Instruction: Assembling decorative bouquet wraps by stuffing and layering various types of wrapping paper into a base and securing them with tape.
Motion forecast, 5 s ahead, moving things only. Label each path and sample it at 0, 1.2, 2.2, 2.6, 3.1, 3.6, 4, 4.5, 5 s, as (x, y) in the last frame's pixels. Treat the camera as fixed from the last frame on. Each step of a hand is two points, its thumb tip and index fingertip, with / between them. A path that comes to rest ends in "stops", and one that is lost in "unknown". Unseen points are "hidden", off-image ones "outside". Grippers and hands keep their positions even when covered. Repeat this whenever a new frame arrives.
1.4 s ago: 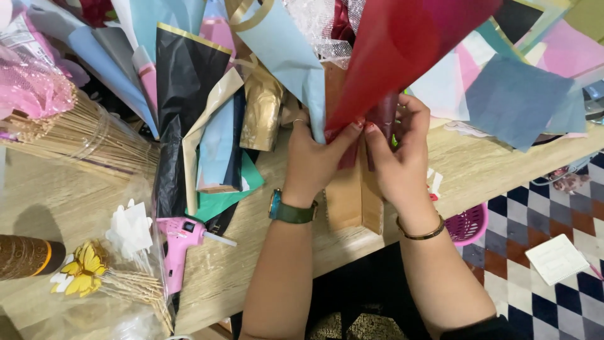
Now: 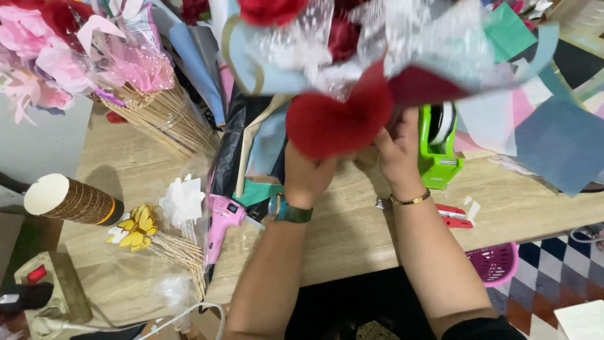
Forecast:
rose bouquet with red wraps on a cardboard base: (354, 80) (366, 119) (354, 82) (355, 76) stops
pink wrapping paper sheet: (519, 109) (519, 109) (519, 109) (519, 109) (519, 109) (519, 109) (519, 109) (479, 123) (543, 96)
slate blue paper sheet: (562, 144) (562, 144) (562, 144) (562, 144) (562, 144) (555, 145) (565, 131) (550, 121) (544, 125)
translucent white paper sheet: (486, 121) (486, 121) (486, 121) (486, 121) (486, 121) (486, 121) (491, 86) (467, 72) (472, 63)
left hand: (339, 141)/(319, 109) (331, 142)/(321, 130) (342, 133)/(296, 102) (349, 136)/(309, 105) (457, 149)/(479, 128) (483, 149)/(475, 145) (478, 123)/(472, 120) (476, 130)/(468, 119) (504, 155)/(483, 107)
right hand: (379, 126)/(394, 93) (344, 153)/(356, 120) (363, 123)/(376, 101) (387, 121)/(401, 106) (490, 133)/(493, 122) (555, 174)/(541, 167) (509, 144)/(509, 128) (483, 134)/(480, 125) (599, 81)/(568, 90)

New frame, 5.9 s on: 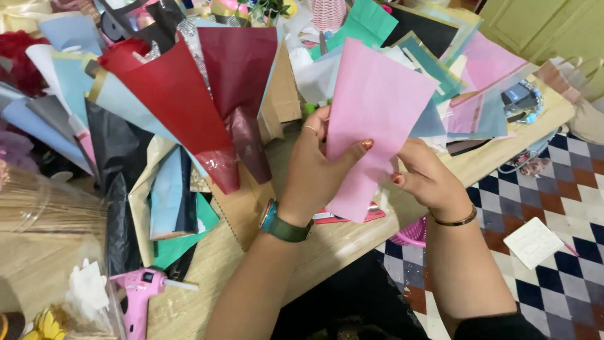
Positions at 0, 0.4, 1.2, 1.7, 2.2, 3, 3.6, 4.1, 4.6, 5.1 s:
rose bouquet with red wraps on a cardboard base: (212, 113) (212, 113) (212, 113) (212, 113) (212, 113) (212, 113) (212, 113) (212, 113) (193, 129) (189, 130)
pink wrapping paper sheet: (373, 123) (289, 146) (265, 149) (242, 153) (238, 145) (239, 162) (252, 166) (291, 124) (245, 168) (248, 173)
left hand: (374, 141)/(341, 106) (269, 180)/(243, 155) (270, 203)/(214, 160) (216, 193)/(222, 182) (180, 196)/(147, 165) (218, 196)/(205, 201) (243, 196)/(244, 191) (217, 191)/(165, 186) (253, 187)/(183, 179) (250, 184)/(180, 171)
right hand: (386, 178)/(361, 153) (313, 177)/(305, 165) (263, 171)/(279, 128) (274, 170)/(314, 118) (279, 158)/(306, 142) (312, 199)/(288, 161) (273, 178)/(273, 163) (306, 155)/(324, 128) (277, 179)/(257, 160) (252, 202)/(251, 179)

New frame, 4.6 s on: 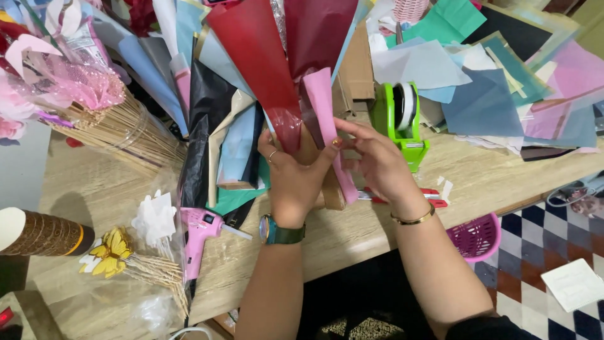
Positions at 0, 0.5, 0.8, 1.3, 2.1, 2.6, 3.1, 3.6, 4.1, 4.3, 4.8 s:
rose bouquet with red wraps on a cardboard base: (291, 80) (292, 80) (296, 79) (292, 80) (279, 77) (281, 73) (267, 72) (280, 67) (293, 57) (293, 60) (322, 45)
pink wrapping paper sheet: (328, 127) (331, 132) (343, 130) (347, 131) (331, 133) (334, 130) (322, 123) (330, 119) (337, 116) (337, 118) (341, 112)
left hand: (342, 141)/(270, 128) (338, 139)/(270, 119) (342, 149)/(271, 118) (348, 149)/(275, 114) (340, 154)/(281, 127) (345, 162)/(286, 124) (331, 145)/(294, 118) (328, 152)/(301, 119) (340, 144)/(321, 151) (345, 151)/(323, 157) (337, 148)/(331, 152)
right hand: (357, 143)/(337, 124) (329, 162)/(330, 139) (334, 161)/(347, 123) (351, 130)/(364, 98) (363, 118)/(362, 114) (354, 136)/(357, 118) (341, 154)/(348, 110) (353, 149)/(357, 111) (361, 139)/(372, 123) (369, 140)/(379, 130) (372, 144)/(381, 133)

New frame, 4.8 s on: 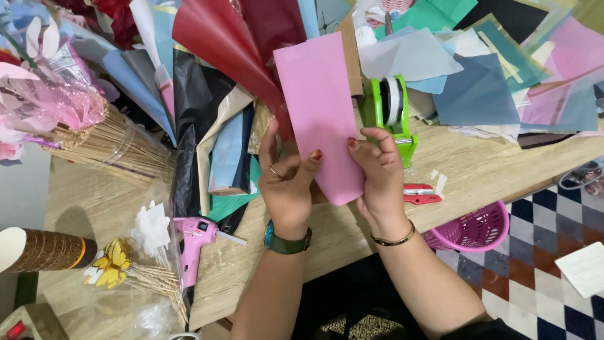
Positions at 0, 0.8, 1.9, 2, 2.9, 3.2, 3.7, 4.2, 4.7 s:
rose bouquet with red wraps on a cardboard base: (266, 61) (255, 80) (226, 83) stops
pink wrapping paper sheet: (321, 115) (306, 129) (282, 152) (281, 152) (279, 149) (279, 148) (279, 147) (280, 146) (285, 141)
left hand: (317, 152)/(312, 157) (315, 171)/(295, 165) (281, 195)/(275, 192) (281, 196)/(272, 191) (290, 194)/(269, 177) (287, 194)/(267, 179) (285, 196)/(261, 168) (283, 195)/(260, 164) (306, 184)/(268, 161)
right hand: (356, 145)/(364, 133) (328, 148)/(335, 138) (311, 174)/(305, 167) (311, 175)/(307, 168) (311, 180)/(318, 156) (304, 181)/(312, 161) (313, 202)/(309, 158) (311, 203)/(306, 156) (308, 214)/(306, 147)

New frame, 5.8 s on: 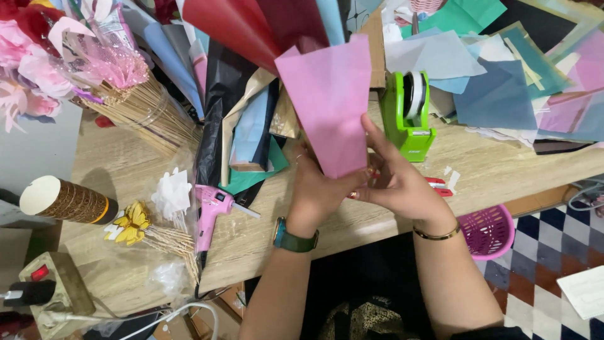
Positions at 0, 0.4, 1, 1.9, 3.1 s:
rose bouquet with red wraps on a cardboard base: (288, 47) (363, 22) (366, 2) (340, 9) (365, 51)
pink wrapping paper sheet: (330, 104) (411, 57) (393, 72) (377, 66) (416, 73)
left hand: (376, 170)/(315, 136) (437, 134)/(360, 92) (415, 139)/(366, 103) (399, 137)/(391, 103) (384, 136)/(353, 98)
right hand: (349, 200)/(364, 115) (412, 149)/(448, 80) (422, 115)/(422, 111) (413, 121)/(413, 78) (398, 117)/(398, 98)

